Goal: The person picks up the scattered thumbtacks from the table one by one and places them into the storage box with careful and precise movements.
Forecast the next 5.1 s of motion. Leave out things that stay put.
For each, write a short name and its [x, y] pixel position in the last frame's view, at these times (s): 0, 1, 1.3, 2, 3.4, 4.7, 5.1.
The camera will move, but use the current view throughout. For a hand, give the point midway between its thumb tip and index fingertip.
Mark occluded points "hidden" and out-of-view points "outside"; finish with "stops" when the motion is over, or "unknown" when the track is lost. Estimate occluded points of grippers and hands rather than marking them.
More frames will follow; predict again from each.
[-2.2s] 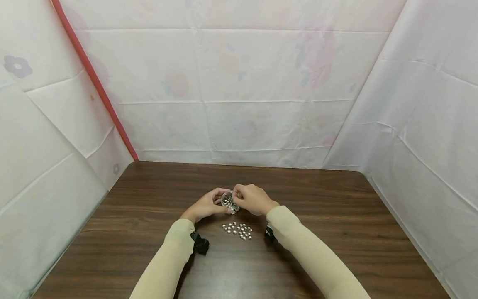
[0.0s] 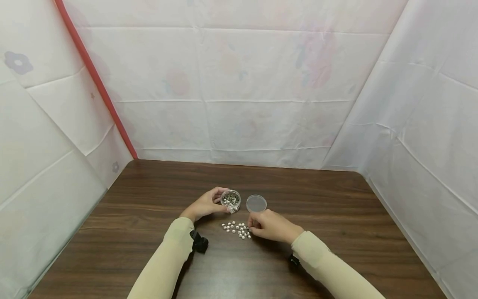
silver thumbtack: [249, 228] [250, 229] [250, 229] [249, 220] [236, 199] hidden hidden
right hand: [243, 230] [245, 231] [245, 231] [244, 220] [231, 201] [233, 209] [238, 219]

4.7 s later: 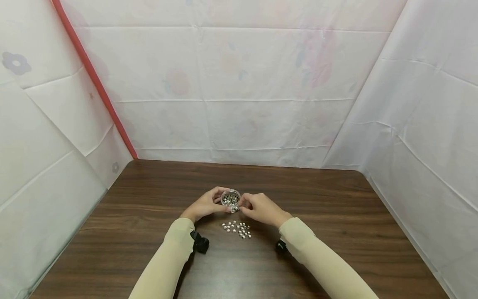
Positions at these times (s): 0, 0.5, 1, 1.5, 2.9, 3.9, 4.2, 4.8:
silver thumbtack: [248, 227] [248, 227] [248, 227] [247, 228] [248, 225] [243, 208] [239, 202] [234, 200]
right hand: [233, 208] [238, 218] [242, 226] [242, 229] [243, 227] [236, 210] [233, 204] [228, 203]

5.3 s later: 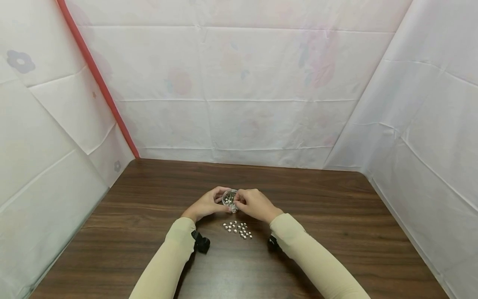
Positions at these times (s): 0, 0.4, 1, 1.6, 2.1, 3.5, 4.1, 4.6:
silver thumbtack: [250, 237] [250, 237] [250, 237] [250, 237] [251, 237] [251, 235] [252, 222] [250, 213]
right hand: [229, 203] [232, 204] [240, 217] [244, 232] [245, 237] [246, 236] [246, 222] [245, 213]

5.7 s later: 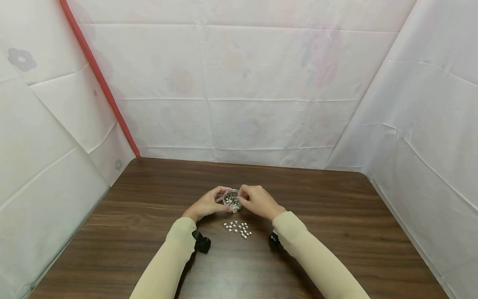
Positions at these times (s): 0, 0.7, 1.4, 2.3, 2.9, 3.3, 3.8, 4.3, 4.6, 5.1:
right hand: [233, 198] [227, 199] [233, 199] [244, 213] [244, 227] [244, 234] stops

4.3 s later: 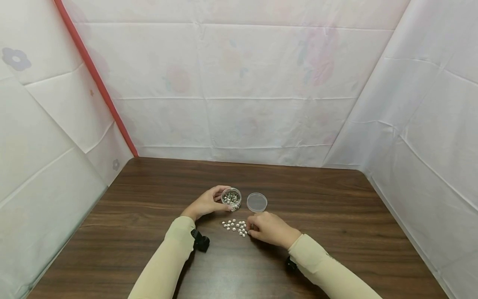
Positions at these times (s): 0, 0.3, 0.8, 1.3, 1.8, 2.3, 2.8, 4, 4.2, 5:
silver thumbtack: [248, 232] [248, 231] [248, 229] [248, 223] [246, 210] [242, 199] [237, 196] [233, 196] hidden hidden
right hand: [243, 233] [244, 233] [243, 230] [243, 223] [240, 210] [236, 201] [232, 198] [228, 197] [230, 197] [238, 214]

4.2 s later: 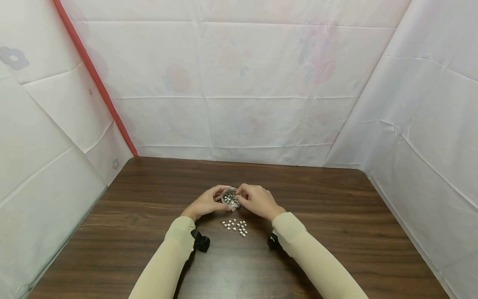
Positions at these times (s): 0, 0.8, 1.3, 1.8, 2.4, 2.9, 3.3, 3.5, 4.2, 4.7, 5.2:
silver thumbtack: [244, 223] [244, 223] [244, 223] [244, 222] [244, 221] [244, 221] [243, 220] [243, 219] [241, 207] [239, 199] [236, 195]
right hand: [230, 197] [238, 215] [238, 221] unknown

